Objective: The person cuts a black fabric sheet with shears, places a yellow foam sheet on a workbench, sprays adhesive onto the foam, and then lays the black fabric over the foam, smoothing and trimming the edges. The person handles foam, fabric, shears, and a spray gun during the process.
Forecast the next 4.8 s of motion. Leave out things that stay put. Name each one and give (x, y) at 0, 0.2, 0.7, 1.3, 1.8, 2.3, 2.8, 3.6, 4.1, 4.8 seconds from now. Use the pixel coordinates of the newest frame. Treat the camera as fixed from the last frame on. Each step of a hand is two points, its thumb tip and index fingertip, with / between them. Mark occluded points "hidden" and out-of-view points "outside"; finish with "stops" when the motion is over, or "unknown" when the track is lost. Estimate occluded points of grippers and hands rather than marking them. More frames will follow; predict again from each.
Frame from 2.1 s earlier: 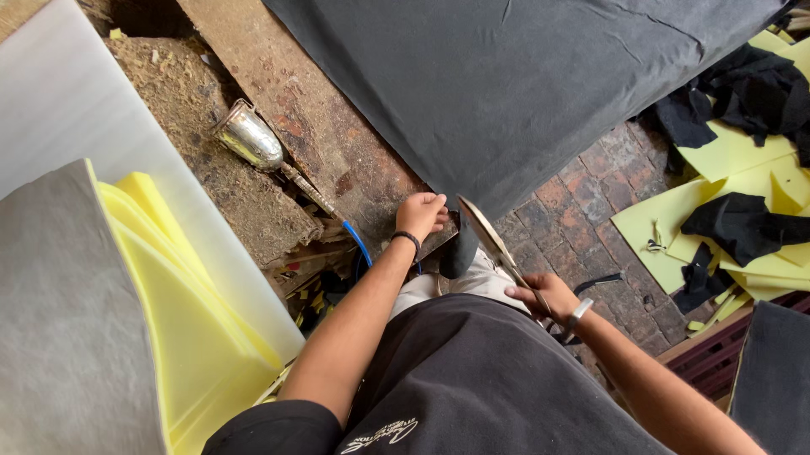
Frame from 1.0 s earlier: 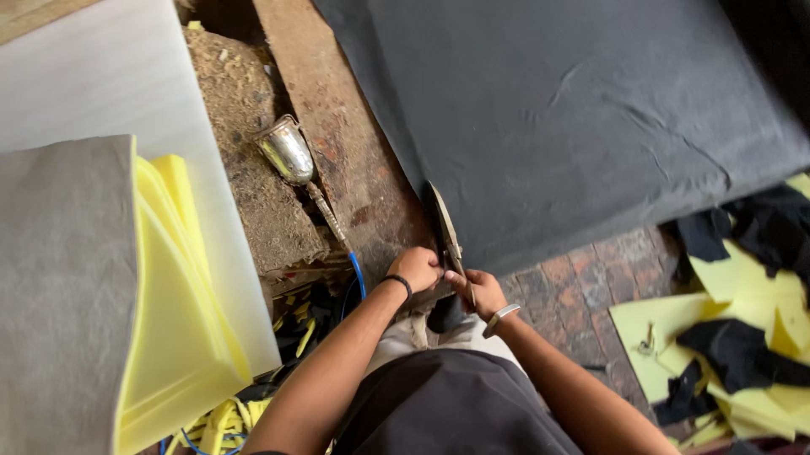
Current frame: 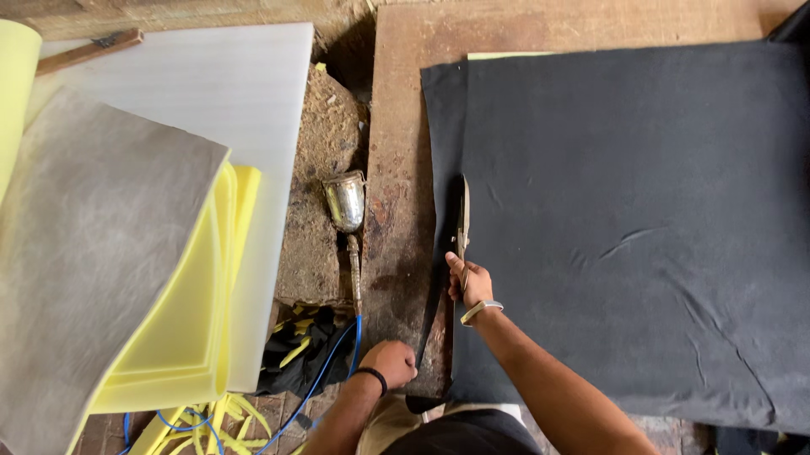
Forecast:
large metal shears: (463, 236) (464, 191) (478, 97) (473, 307) (496, 448) outside outside outside outside outside
narrow black fabric strip: (443, 209) (440, 207) (439, 195) (426, 233) (461, 409) outside outside hidden hidden hidden
left hand: (412, 372)/(409, 373) (409, 371)/(406, 373) (401, 374)/(395, 374) (389, 348)/(383, 353) outside outside outside outside outside outside
right hand: (449, 253)/(455, 274) (450, 205)/(455, 227) (460, 111)/(468, 133) (461, 332)/(474, 351) outside outside outside outside outside outside

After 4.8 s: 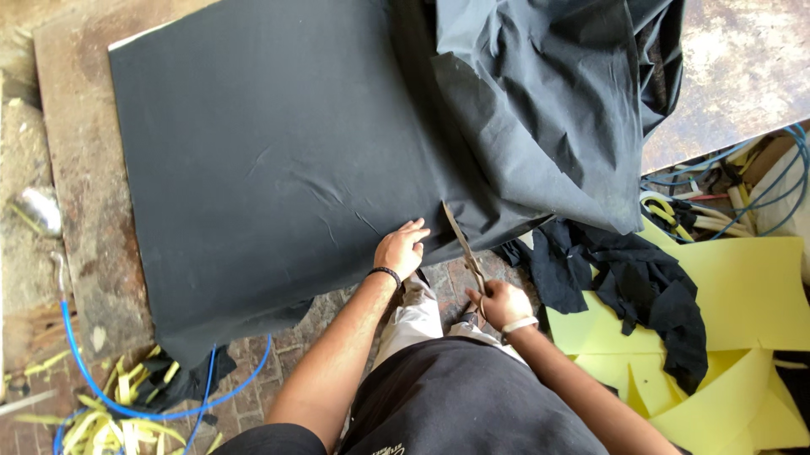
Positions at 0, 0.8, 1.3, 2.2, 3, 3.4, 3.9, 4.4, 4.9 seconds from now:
large metal shears: (472, 262) (429, 223) (403, 148) outside outside outside outside outside (439, 146)
large crumpled black fabric: (551, 107) (551, 107) (545, 88) outside outside outside outside (596, 109) (574, 49)
left hand: (418, 246)/(427, 231) (393, 162)/(393, 152) (471, 125)/(465, 91) (342, 57)/(317, 31) (345, 57)/(323, 39) (346, 56)/(324, 40) (348, 56)/(326, 37) (352, 94)/(333, 66) (347, 189)/(329, 161)
right hand: (463, 292)/(481, 303) (419, 248)/(439, 257) (402, 197)/(422, 208) (361, 21)/(381, 38) outside outside outside (523, 22)/(542, 43) (440, 173)/(456, 184)

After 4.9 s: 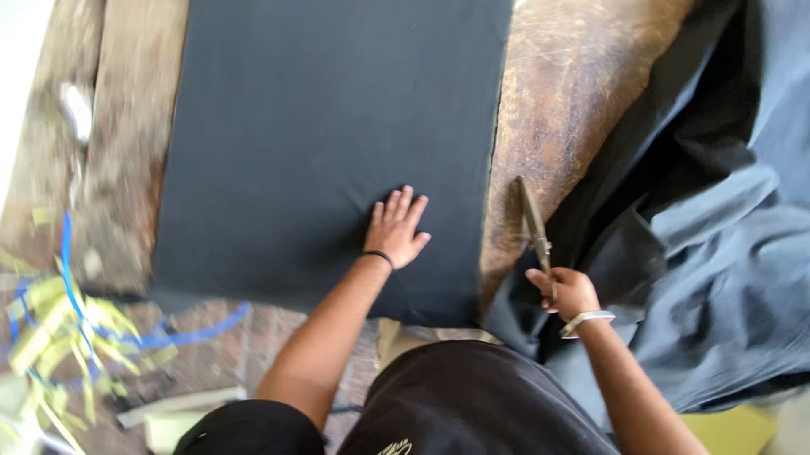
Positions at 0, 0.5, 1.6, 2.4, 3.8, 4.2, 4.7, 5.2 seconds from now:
large metal shears: (540, 243) (622, 272) (568, 350) (630, 321) (358, 345) (318, 327) (293, 321) (239, 309)
wide black fabric offcut: (304, 303) (399, 324) (475, 382) (469, 334) (368, 358) (325, 350) (231, 335) (222, 337)
left hand: (425, 235)/(419, 196) (504, 307)/(450, 322) (632, 354)/(611, 345) (513, 317)/(512, 315) (508, 415)/(497, 419) (375, 385)/(355, 375) (299, 317)/(289, 301) (275, 345)/(275, 337)
right hand: (528, 274)/(537, 290) (634, 305)/(652, 311) (614, 363)/(626, 340) (667, 345)/(682, 339) (368, 356)/(397, 347) (336, 343)/(361, 336) (317, 338)/(338, 332) (256, 324)/(279, 317)

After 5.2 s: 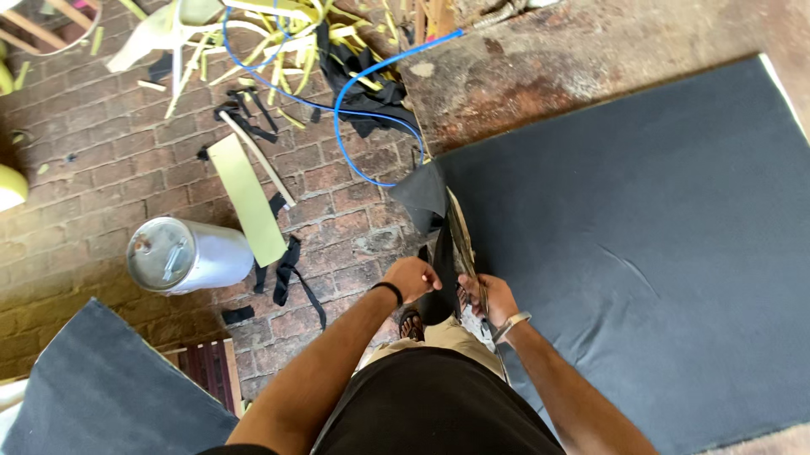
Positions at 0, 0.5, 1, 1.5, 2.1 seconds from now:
large metal shears: (466, 253) (451, 203) (371, 197) (294, 135) (288, 96)
wide black fabric offcut: (437, 246) (402, 228) (292, 168) (265, 115) (266, 111)
left hand: (431, 288)/(437, 286) (367, 263)/(378, 257) (281, 114)/(285, 97) (257, 100)/(275, 62) (260, 88)/(264, 53)
right hand: (462, 275)/(468, 291) (444, 222)/(454, 241) (382, 226)/(385, 233) (283, 170)/(309, 190) (298, 122)/(318, 148)

